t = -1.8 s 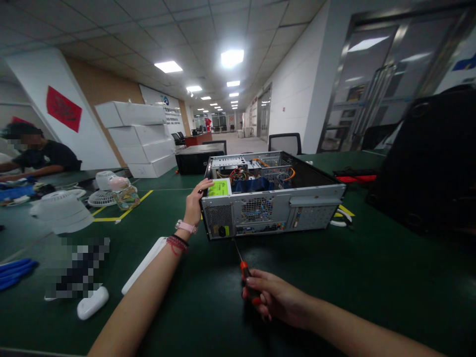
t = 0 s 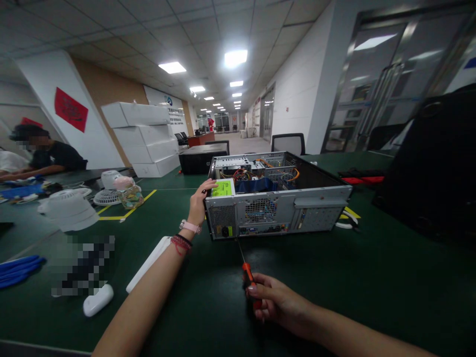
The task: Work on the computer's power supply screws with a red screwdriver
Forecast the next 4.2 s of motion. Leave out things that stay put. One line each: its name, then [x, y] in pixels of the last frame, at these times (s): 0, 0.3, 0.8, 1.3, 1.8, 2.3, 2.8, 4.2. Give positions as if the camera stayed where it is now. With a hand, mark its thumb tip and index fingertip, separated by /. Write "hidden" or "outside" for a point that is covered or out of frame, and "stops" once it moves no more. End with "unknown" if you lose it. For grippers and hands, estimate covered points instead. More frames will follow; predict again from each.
red and black screwdriver: [249, 277] [247, 277] [246, 278] [247, 277] [246, 276] [247, 276] [246, 278] [219, 259]
right hand: [248, 289]/[245, 282] [248, 288]/[247, 284] [249, 288]/[244, 285] [249, 291]/[245, 284] [251, 288]/[245, 284] [250, 286]/[248, 284] [251, 291]/[243, 284] [222, 282]/[214, 267]

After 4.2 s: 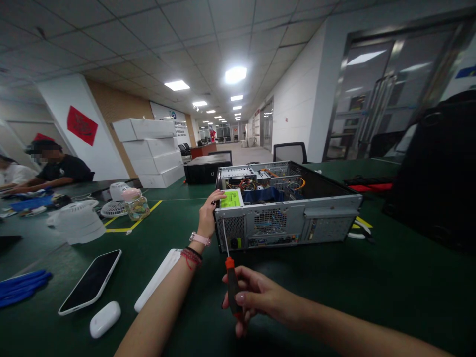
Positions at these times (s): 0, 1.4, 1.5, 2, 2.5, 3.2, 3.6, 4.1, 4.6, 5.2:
right hand: [236, 300]/[226, 283] [239, 283]/[228, 280] [242, 284]/[224, 281] [237, 290]/[234, 285] [236, 298]/[234, 292] [249, 290]/[225, 288] [243, 289]/[226, 286] [240, 294]/[232, 288] [247, 287]/[224, 286] [242, 289]/[234, 285]

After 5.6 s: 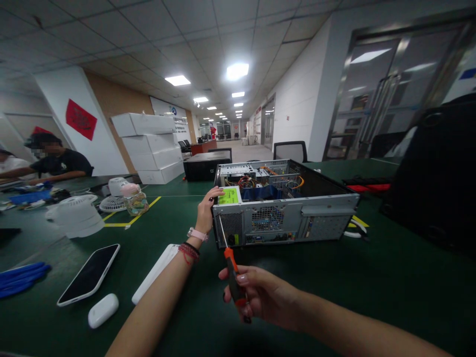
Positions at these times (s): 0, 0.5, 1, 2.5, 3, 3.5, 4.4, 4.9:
right hand: [238, 280]/[222, 276] [234, 286]/[223, 280] [233, 290]/[221, 283] [237, 291]/[221, 283] [232, 290]/[228, 283] [231, 286]/[230, 282] [233, 296]/[228, 285] [231, 291]/[230, 282]

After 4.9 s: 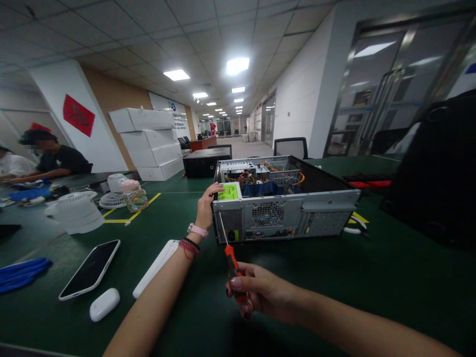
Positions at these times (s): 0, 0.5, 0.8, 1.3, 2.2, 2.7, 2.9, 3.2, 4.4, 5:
right hand: [232, 286]/[230, 277] [231, 292]/[229, 277] [230, 291]/[227, 278] [229, 292]/[227, 280] [229, 285]/[231, 277] [230, 282]/[222, 276] [230, 281]/[217, 275] [232, 279]/[221, 272] [231, 262]/[225, 280] [223, 271]/[224, 279]

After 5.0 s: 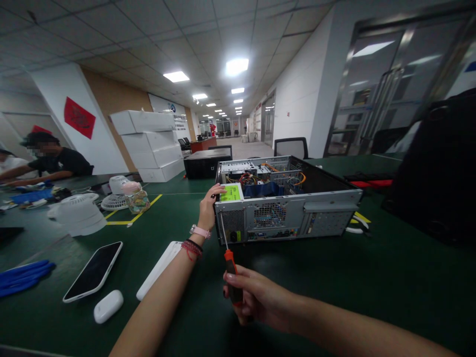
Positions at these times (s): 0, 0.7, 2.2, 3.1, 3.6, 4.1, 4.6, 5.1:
right hand: [226, 273]/[228, 280] [230, 275]/[219, 278] [231, 277]/[220, 274] [231, 285]/[229, 277] stops

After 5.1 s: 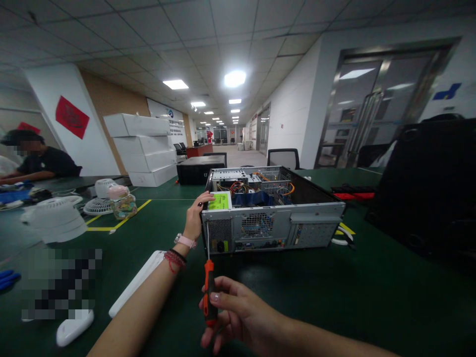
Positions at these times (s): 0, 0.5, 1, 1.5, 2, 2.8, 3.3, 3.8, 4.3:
red and black screwdriver: [210, 278] [210, 277] [214, 277] [214, 276] [217, 277] [232, 278] [233, 277] [240, 273] [236, 272]
right hand: [212, 297]/[208, 292] [213, 297]/[207, 292] [211, 300]/[210, 292] [211, 298]/[209, 293] [220, 297]/[214, 291] [229, 297]/[227, 291] [231, 294]/[225, 292] [236, 285]/[233, 291] [239, 289]/[227, 285]

